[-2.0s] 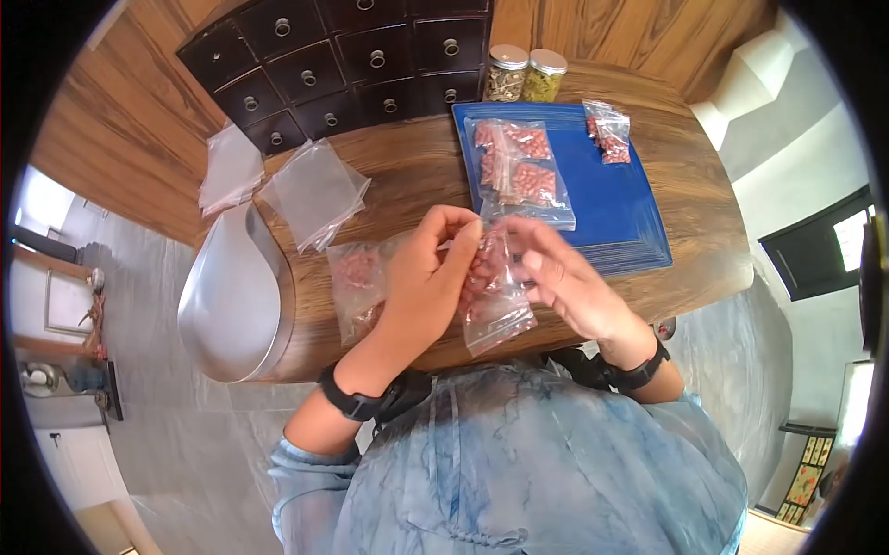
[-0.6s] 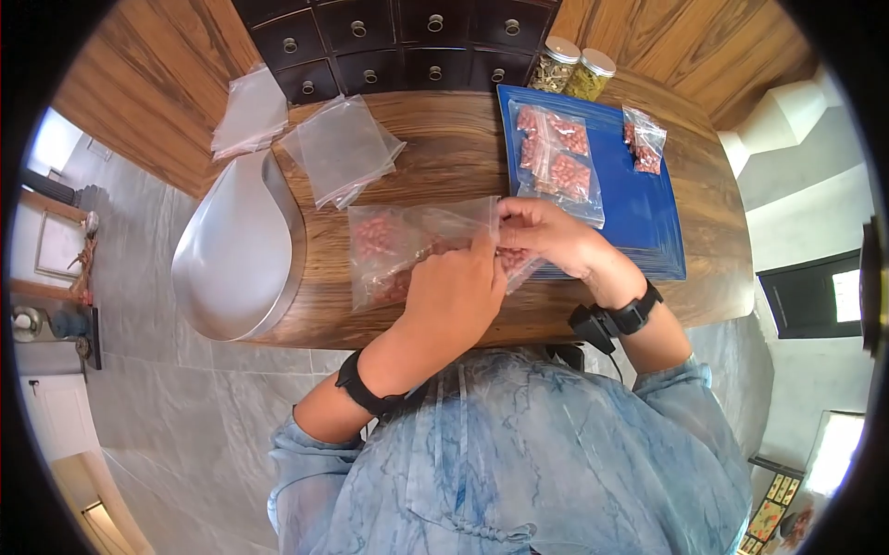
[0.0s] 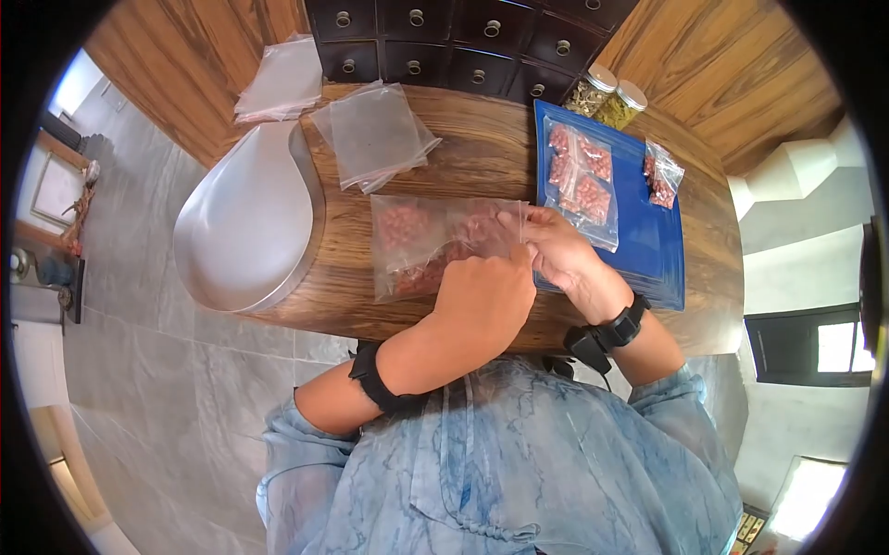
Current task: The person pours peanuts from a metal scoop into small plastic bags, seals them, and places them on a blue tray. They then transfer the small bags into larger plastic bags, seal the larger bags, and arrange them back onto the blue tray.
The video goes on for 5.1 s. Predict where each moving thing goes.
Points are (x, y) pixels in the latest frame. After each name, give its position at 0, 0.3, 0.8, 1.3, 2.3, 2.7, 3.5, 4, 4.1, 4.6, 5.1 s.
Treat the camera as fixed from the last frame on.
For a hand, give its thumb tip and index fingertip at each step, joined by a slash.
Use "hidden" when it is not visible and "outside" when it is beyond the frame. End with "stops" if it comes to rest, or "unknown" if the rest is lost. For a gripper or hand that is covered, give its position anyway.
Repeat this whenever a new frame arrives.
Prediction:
small clear bag of peanuts: (483, 233) (476, 233) (468, 228) (462, 226) (475, 229) (445, 200) (449, 194) (446, 189) (449, 190) (448, 190) (449, 197)
large clear zip bag holding peanut packets: (444, 247) (443, 246) (437, 246) (446, 239) (470, 248) (450, 220) (440, 219) (429, 221) stops
left hand: (524, 276)/(509, 269) (529, 273)/(513, 267) (523, 270)/(509, 264) (498, 263)/(487, 256) (498, 203)/(489, 200) (438, 152)/(434, 161) (427, 152)/(424, 162) (425, 160)/(422, 169) stops
right hand: (503, 223)/(486, 215) (494, 246)/(476, 218) (495, 244)/(490, 232) (521, 246)/(512, 242) (544, 277)/(538, 281) (526, 181)/(526, 187) (482, 179)/(480, 180) (473, 176)/(473, 175) (481, 179)/(480, 176) (466, 181)/(455, 172) (465, 190)/(454, 179)

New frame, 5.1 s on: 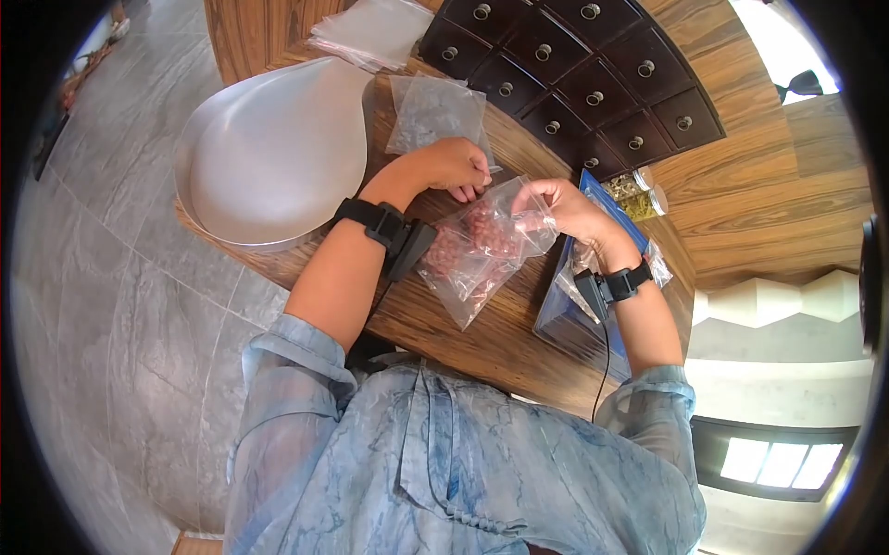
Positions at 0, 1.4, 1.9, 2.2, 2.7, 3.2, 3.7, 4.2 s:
large clear zip bag holding peanut packets: (482, 248) (480, 247) (479, 246) (480, 247) (497, 239) (498, 236) (497, 240) (503, 227)
left hand: (488, 182)/(484, 185) (491, 181)/(480, 187) (500, 182)/(481, 187) (507, 187)/(489, 186) (502, 172)/(493, 172) (506, 151)/(497, 158) (518, 167)/(517, 169) (508, 151)/(514, 143)
right hand: (517, 227)/(508, 212) (511, 217)/(510, 211) (515, 215)/(511, 207) (546, 200)/(538, 205) (562, 222)/(566, 226) (563, 231)/(568, 224) (571, 222)/(567, 227) (569, 209)/(577, 211)

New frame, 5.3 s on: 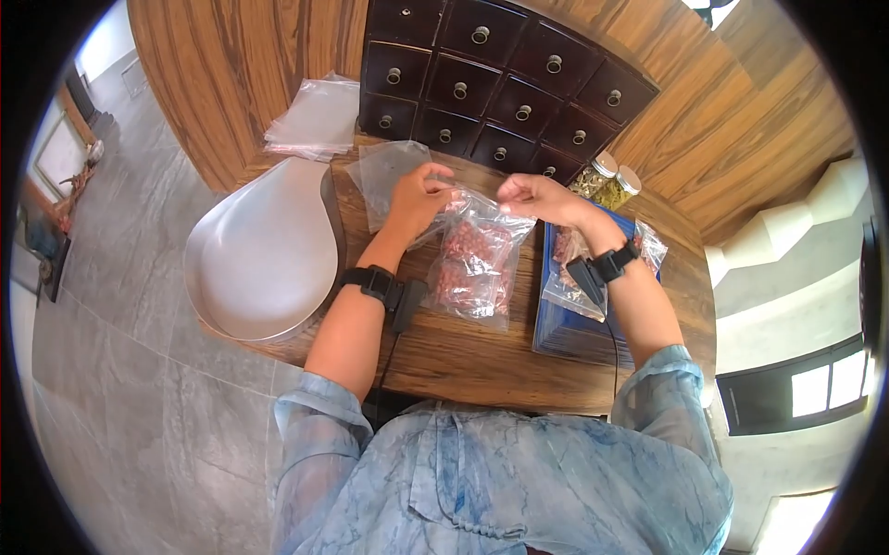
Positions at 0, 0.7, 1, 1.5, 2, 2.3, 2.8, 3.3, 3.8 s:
left hand: (454, 195)/(449, 175) (452, 191)/(451, 193) (454, 192)/(452, 195) (453, 192)/(451, 192) (456, 195)/(451, 194) (459, 198)/(453, 196) (462, 200)/(455, 198) (454, 198)/(449, 196) (450, 198)/(445, 196)
right hand: (503, 211)/(501, 203) (471, 201)/(470, 199) (467, 199)/(467, 198) (466, 199)/(466, 199) (473, 204)/(471, 201) (473, 205)/(471, 204) (475, 206)/(473, 205) (489, 203)/(486, 203) (503, 203)/(504, 206)

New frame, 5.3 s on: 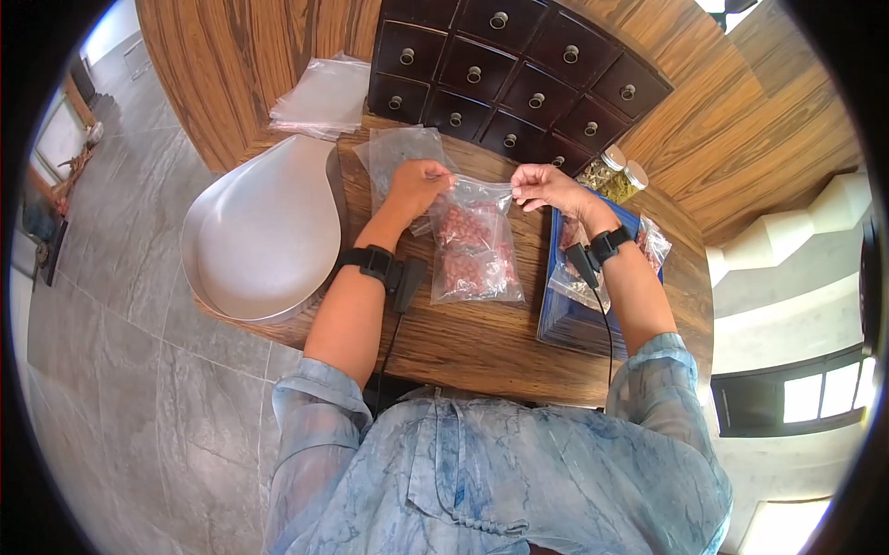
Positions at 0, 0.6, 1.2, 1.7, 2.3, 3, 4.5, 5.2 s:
left hand: (454, 179)/(450, 181) (453, 180)/(449, 180) (453, 179)/(449, 180) (454, 181)/(450, 180) (448, 178)/(448, 179) (446, 175)/(442, 176) (434, 173)/(427, 176) (433, 172)/(428, 177)
right hand: (513, 193)/(512, 190) (509, 193)/(510, 194) (505, 190)/(502, 190) (464, 184)/(464, 183) (466, 182)/(463, 182) (455, 176)/(452, 179) (504, 185)/(503, 186) (509, 186)/(507, 185)

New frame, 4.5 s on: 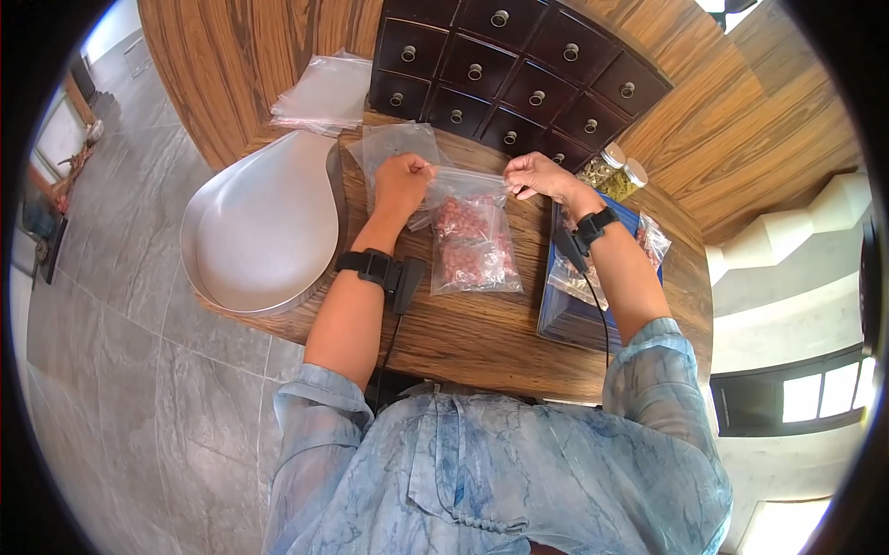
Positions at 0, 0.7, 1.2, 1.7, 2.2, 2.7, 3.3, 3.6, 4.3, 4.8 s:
large clear zip bag holding peanut packets: (471, 232) (472, 232) (472, 231) (473, 233) (488, 236) (517, 243) (509, 233) (507, 244) (456, 300) (447, 309)
left hand: (434, 169)/(428, 172) (434, 168)/(429, 173) (434, 168)/(430, 175) (435, 164)/(435, 170) (456, 164)/(457, 169) (490, 165)/(491, 170) (504, 263)/(473, 195) (487, 289)/(484, 207) (487, 267)/(507, 236) (507, 277)/(500, 272)
right hand: (504, 181)/(503, 182) (509, 182)/(507, 181) (507, 186)/(506, 183) (514, 188)/(513, 189) (547, 206)/(548, 205) (584, 232)/(584, 230) (564, 215)/(562, 216) (561, 235)/(560, 235) (521, 286)/(515, 287) (521, 289)/(513, 287)

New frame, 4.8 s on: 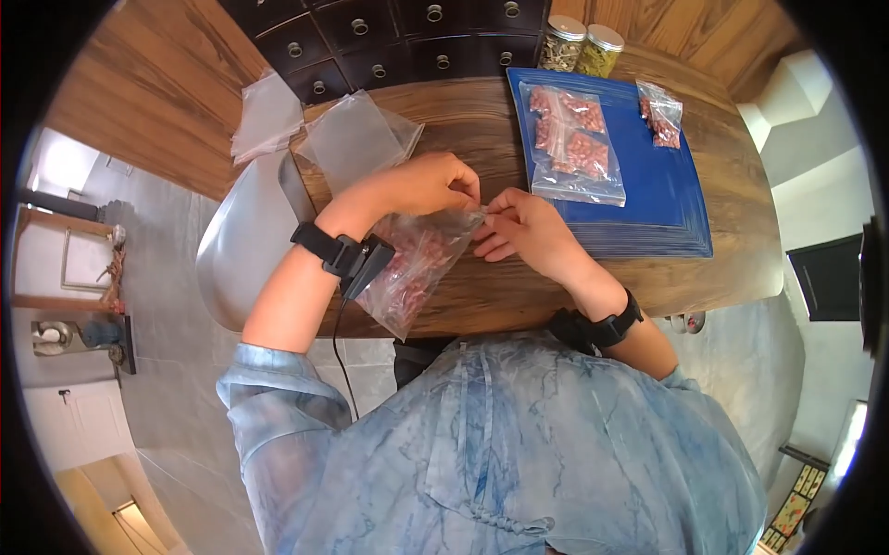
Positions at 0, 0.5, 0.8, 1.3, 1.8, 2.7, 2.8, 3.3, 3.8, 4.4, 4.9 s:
large clear zip bag holding peanut packets: (418, 265) (416, 264) (416, 266) (408, 257) (397, 253) (433, 248) (444, 252) (478, 247) (623, 193) (641, 169) (635, 166)
left hand: (471, 210)/(466, 206) (475, 213)/(473, 208) (478, 216)/(480, 212) (421, 192)/(423, 180) (353, 298)/(332, 279) (402, 264)/(401, 232) (423, 262)/(424, 234) (480, 259)/(467, 224) (613, 168)/(611, 150) (652, 168)/(640, 118) (651, 180)/(646, 126)
right hand: (493, 216)/(487, 217) (490, 216)/(486, 218) (490, 215)/(487, 218) (483, 210)/(492, 202) (448, 224)/(454, 208) (500, 216)/(462, 203) (495, 231)/(463, 214) (488, 255)/(475, 223) (652, 209)/(646, 182) (685, 236)/(680, 226) (672, 229)/(675, 209)

